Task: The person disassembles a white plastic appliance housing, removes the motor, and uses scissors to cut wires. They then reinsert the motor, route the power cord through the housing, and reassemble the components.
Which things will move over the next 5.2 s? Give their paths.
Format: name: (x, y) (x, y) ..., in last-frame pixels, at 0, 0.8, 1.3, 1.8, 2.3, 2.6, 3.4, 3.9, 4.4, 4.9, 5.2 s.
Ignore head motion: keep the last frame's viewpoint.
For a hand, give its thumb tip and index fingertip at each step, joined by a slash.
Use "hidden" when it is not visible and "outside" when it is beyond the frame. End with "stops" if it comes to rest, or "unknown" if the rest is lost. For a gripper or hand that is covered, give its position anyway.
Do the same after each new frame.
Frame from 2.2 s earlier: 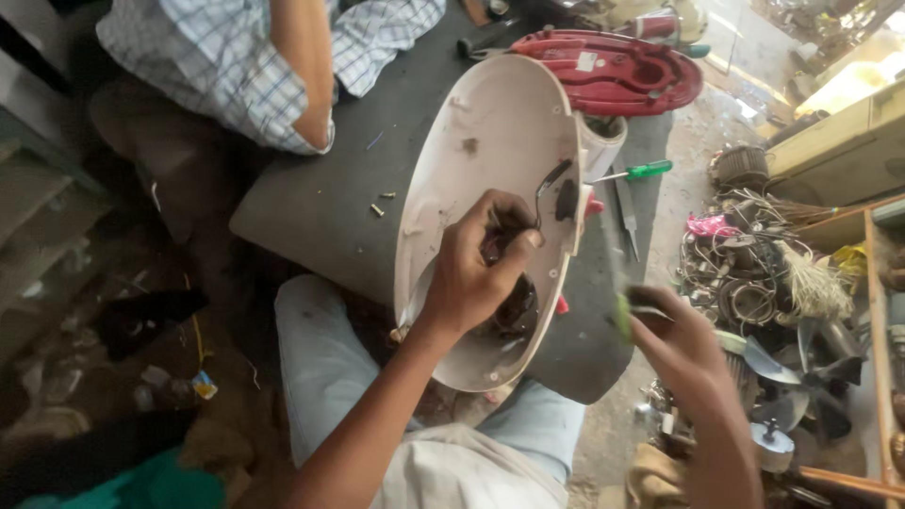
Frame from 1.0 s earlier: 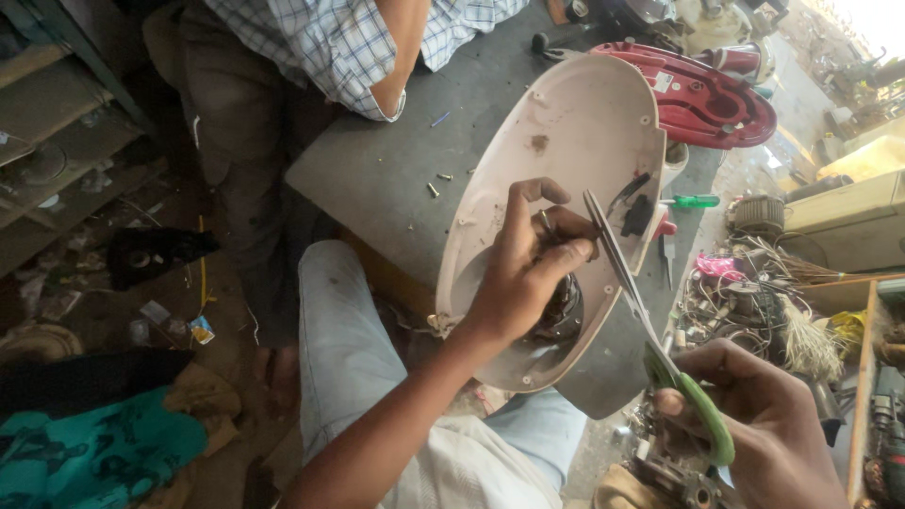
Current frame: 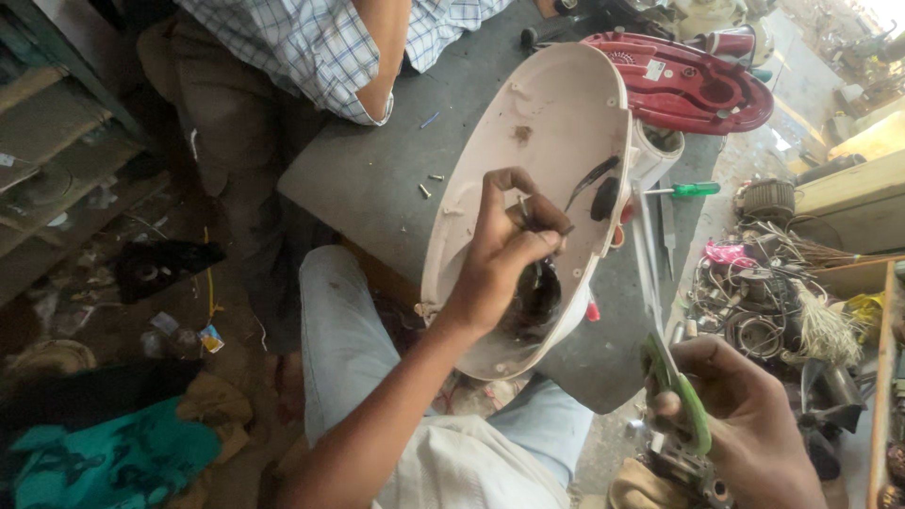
white plastic appliance housing: (529, 209) (550, 215) (573, 217) (568, 215) (570, 217) (572, 219) (511, 220) (497, 229) (498, 231) (531, 211) (559, 217)
green-handled scissors: (660, 336) hidden hidden hidden (659, 305) (659, 305) (659, 305) (659, 305) (659, 305) hidden hidden
electric motor with attached wires: (532, 297) (589, 256) (570, 287) (557, 290) (553, 288) (557, 286) (509, 277) (594, 299) (597, 310) (660, 308) (612, 291)
left hand: (549, 239)/(536, 187) (617, 245)/(596, 203) (492, 264)/(483, 222) (478, 337)/(456, 343) (491, 346)/(444, 355) (496, 338)/(458, 349) (447, 282)/(433, 277) (443, 256)/(427, 245) (443, 262)/(449, 255) (462, 234)/(462, 223) (566, 355)/(563, 254)
right hand: (653, 403)/(662, 368) (605, 317)/(639, 256) (628, 300)/(622, 264) (641, 301)/(610, 276) (609, 297)/(607, 278) (615, 299)/(610, 274) (614, 301)/(602, 271) (577, 334)/(589, 259) (572, 341)/(595, 269) (625, 339)/(677, 276) (582, 331)/(624, 252)

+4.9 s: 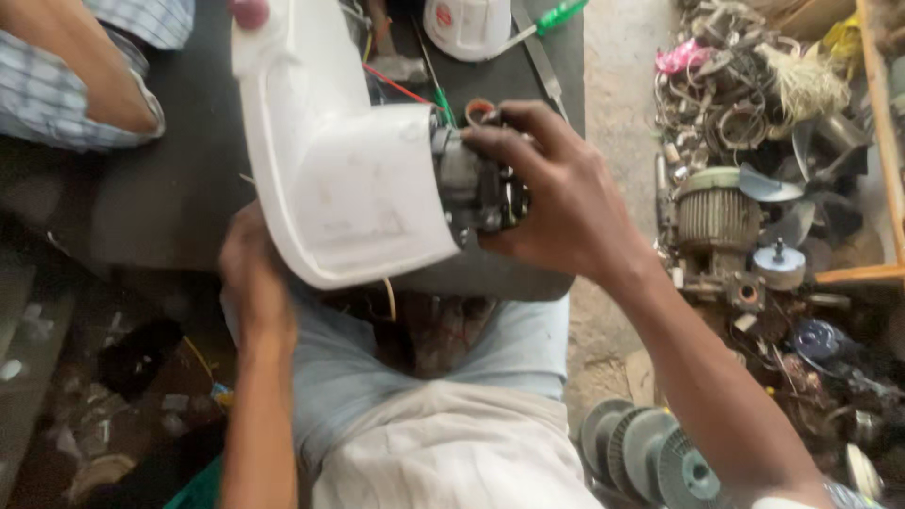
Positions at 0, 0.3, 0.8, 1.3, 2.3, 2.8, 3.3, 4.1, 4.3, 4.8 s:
white plastic appliance housing: (332, 141) (277, 143) (304, 148) (304, 142) (309, 138) (310, 144) (317, 143) stops
electric motor with attached wires: (478, 180) (395, 192) (387, 222) (375, 212) (352, 215) (390, 197) (394, 204) (456, 213) (456, 220) (484, 223)
left hand: (256, 208)/(273, 193) (392, 284)/(286, 184) (400, 289)/(302, 207) (394, 289)/(278, 205) (388, 282)/(219, 200) (387, 287)/(219, 204) (409, 289)/(244, 200) (404, 288)/(232, 211) (394, 294)/(230, 214) (390, 294)/(235, 216)
right hand: (472, 230)/(463, 136) (402, 248)/(365, 144) (403, 290)/(349, 188) (408, 278)/(344, 180) (398, 266)/(312, 216) (414, 248)/(379, 163) (413, 253)/(383, 164) (458, 270)/(482, 168) (463, 290)/(494, 183) (483, 287)/(539, 193)

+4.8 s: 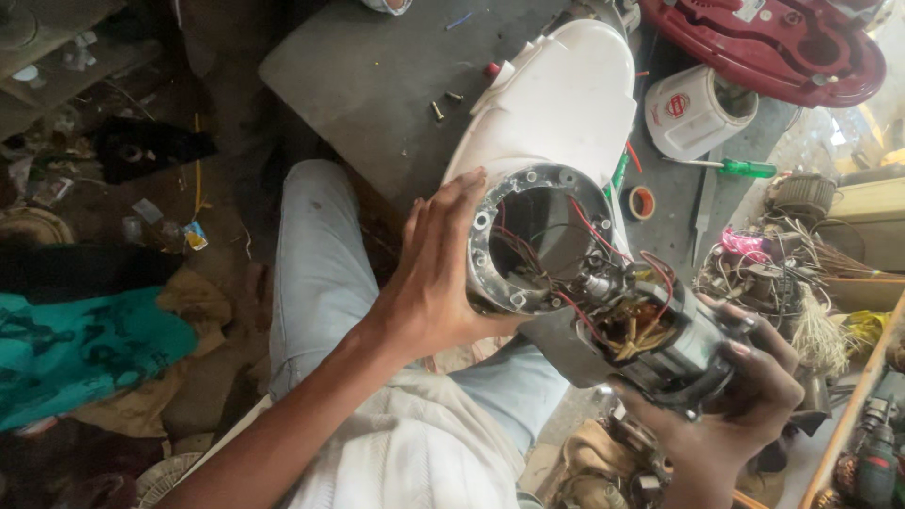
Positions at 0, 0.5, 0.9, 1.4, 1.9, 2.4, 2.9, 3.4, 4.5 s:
white plastic appliance housing: (544, 153) (549, 153) (567, 136) (559, 132) (540, 146) stops
green-handled scissors: (617, 226) (617, 226) (617, 226) (617, 226) (617, 226) (617, 226) (617, 226) (617, 226) (780, 377)
electric motor with attached wires: (659, 336) (649, 355) (639, 362) (631, 355) (629, 354) (629, 356) (638, 359) (608, 368) (611, 376)
left hand: (525, 326)/(477, 180) (530, 327)/(474, 178) (522, 321)/(480, 181) (524, 321)/(473, 183) (528, 343)/(522, 305) (566, 324)/(600, 265) (587, 340)/(593, 281) (646, 445)/(623, 388) (634, 438)/(606, 347)
right hand: (611, 381)/(741, 358) (600, 375)/(722, 376) (592, 361)/(695, 391) (586, 345)/(695, 359) (594, 357)/(690, 360) (596, 358)/(687, 362) (591, 360)/(676, 367) (581, 380)/(644, 392) (738, 420)/(749, 352)

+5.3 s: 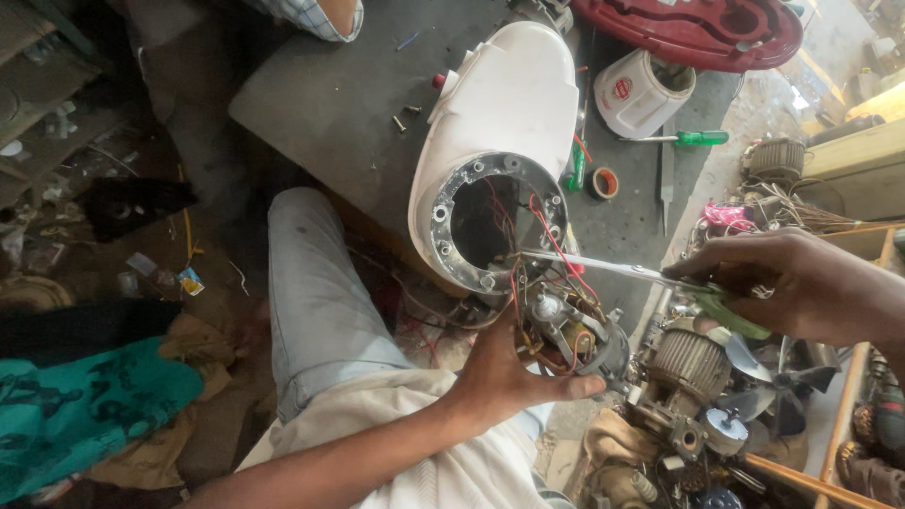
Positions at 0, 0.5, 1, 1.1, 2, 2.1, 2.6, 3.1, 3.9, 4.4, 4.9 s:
green-handled scissors: (665, 280) (664, 280) (634, 264) (633, 264) (635, 279) (632, 276) (627, 283) (622, 279) (636, 264) (629, 294) (630, 292)
right hand: (712, 314)/(668, 280) (693, 315)/(681, 276) (652, 313)/(644, 263) (648, 288)/(637, 250) (662, 328)/(648, 287) (670, 313)/(651, 288) (666, 326)/(639, 297) (667, 300)/(640, 294) (683, 310)/(650, 274) (681, 335)/(616, 290) (679, 334)/(650, 306)

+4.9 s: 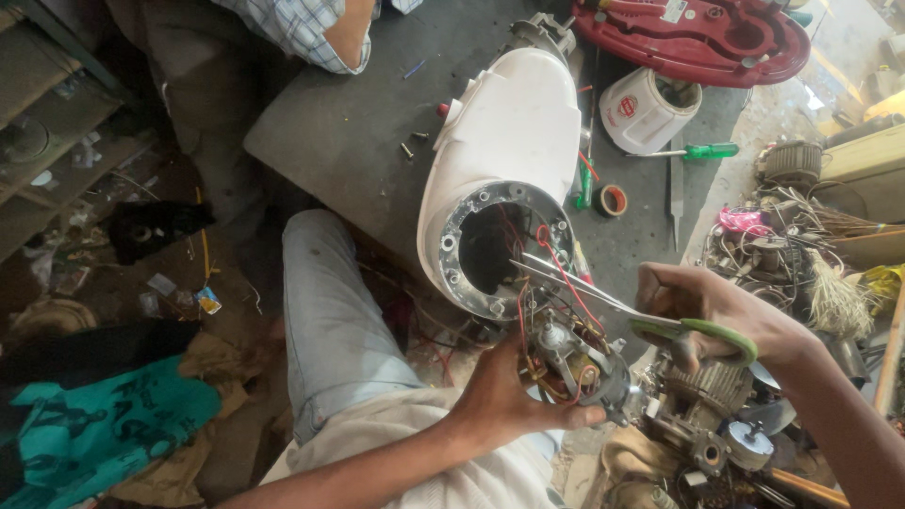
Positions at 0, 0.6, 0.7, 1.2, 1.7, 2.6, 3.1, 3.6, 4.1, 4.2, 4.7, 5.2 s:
white plastic appliance housing: (501, 174) (501, 174) (501, 174) (501, 174) (501, 174) (499, 161) (499, 161) (504, 159) stops
green-handled scissors: (636, 314) (765, 349) (726, 323) (632, 268) stops
electric motor with attached wires: (577, 365) (576, 368) (578, 364) (589, 375) (593, 370) (585, 367) (626, 340) (621, 316) (617, 318) (618, 319) (615, 321) (635, 332)
left hand: (598, 420)/(576, 344) (597, 420)/(583, 353) (603, 422)/(586, 367) (607, 417)/(594, 365) (619, 419)/(593, 333) (493, 255)/(515, 229) (472, 272)/(502, 279) (483, 272)/(510, 273) (486, 273)/(483, 279) (485, 278)/(480, 278) (489, 271)/(474, 276) (483, 261)/(474, 273)
right hand: (685, 360)/(657, 329) (750, 399)/(709, 319) (707, 365)/(703, 303) (633, 320)/(656, 270) (555, 440)/(634, 345) (552, 394)/(628, 326) (606, 377)/(669, 311) (609, 345)/(650, 284) (601, 360)/(646, 292) (605, 357)/(647, 290) (606, 361)/(646, 290) (619, 365)/(668, 293)

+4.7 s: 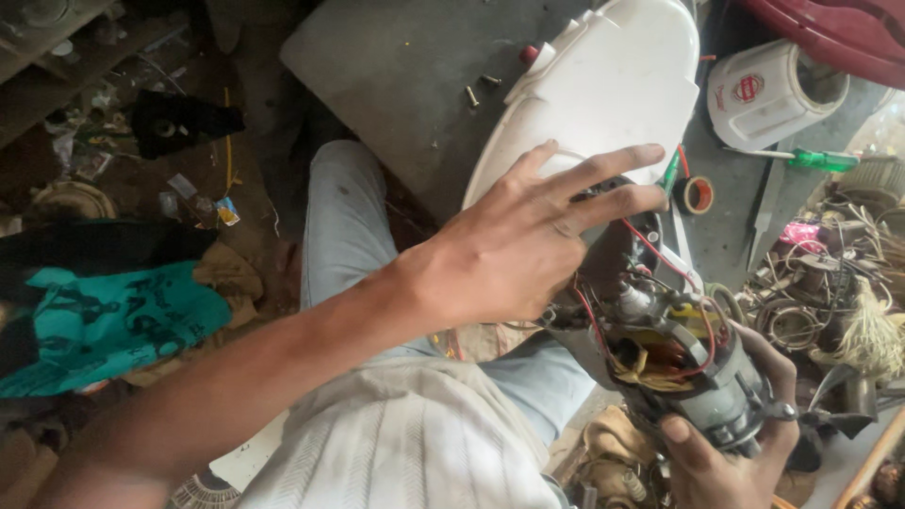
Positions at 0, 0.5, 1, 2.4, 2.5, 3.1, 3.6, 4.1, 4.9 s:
white plastic appliance housing: (591, 130) (583, 126) (565, 116) (587, 163) (586, 161) (583, 161) (571, 148) (551, 137) (551, 132)
electric motor with attached wires: (686, 365) (697, 373) (686, 372) (586, 299) (589, 295) (602, 279) (577, 276) (568, 284) (582, 282)
left hand: (548, 274)/(530, 278) (543, 260)/(529, 273) (582, 217)/(617, 218) (518, 346)/(511, 198) (522, 347)/(511, 230) (515, 348)/(539, 218) (511, 337)/(521, 204) (502, 334)/(504, 182) (510, 327)/(492, 196)
right hand: (670, 416)/(729, 334) (672, 410)/(746, 336) (661, 421)/(738, 355) (550, 369)/(601, 212) (558, 371)/(609, 210) (542, 350)/(621, 212) (528, 346)/(609, 214) (518, 352)/(588, 236) (539, 352)/(619, 212)

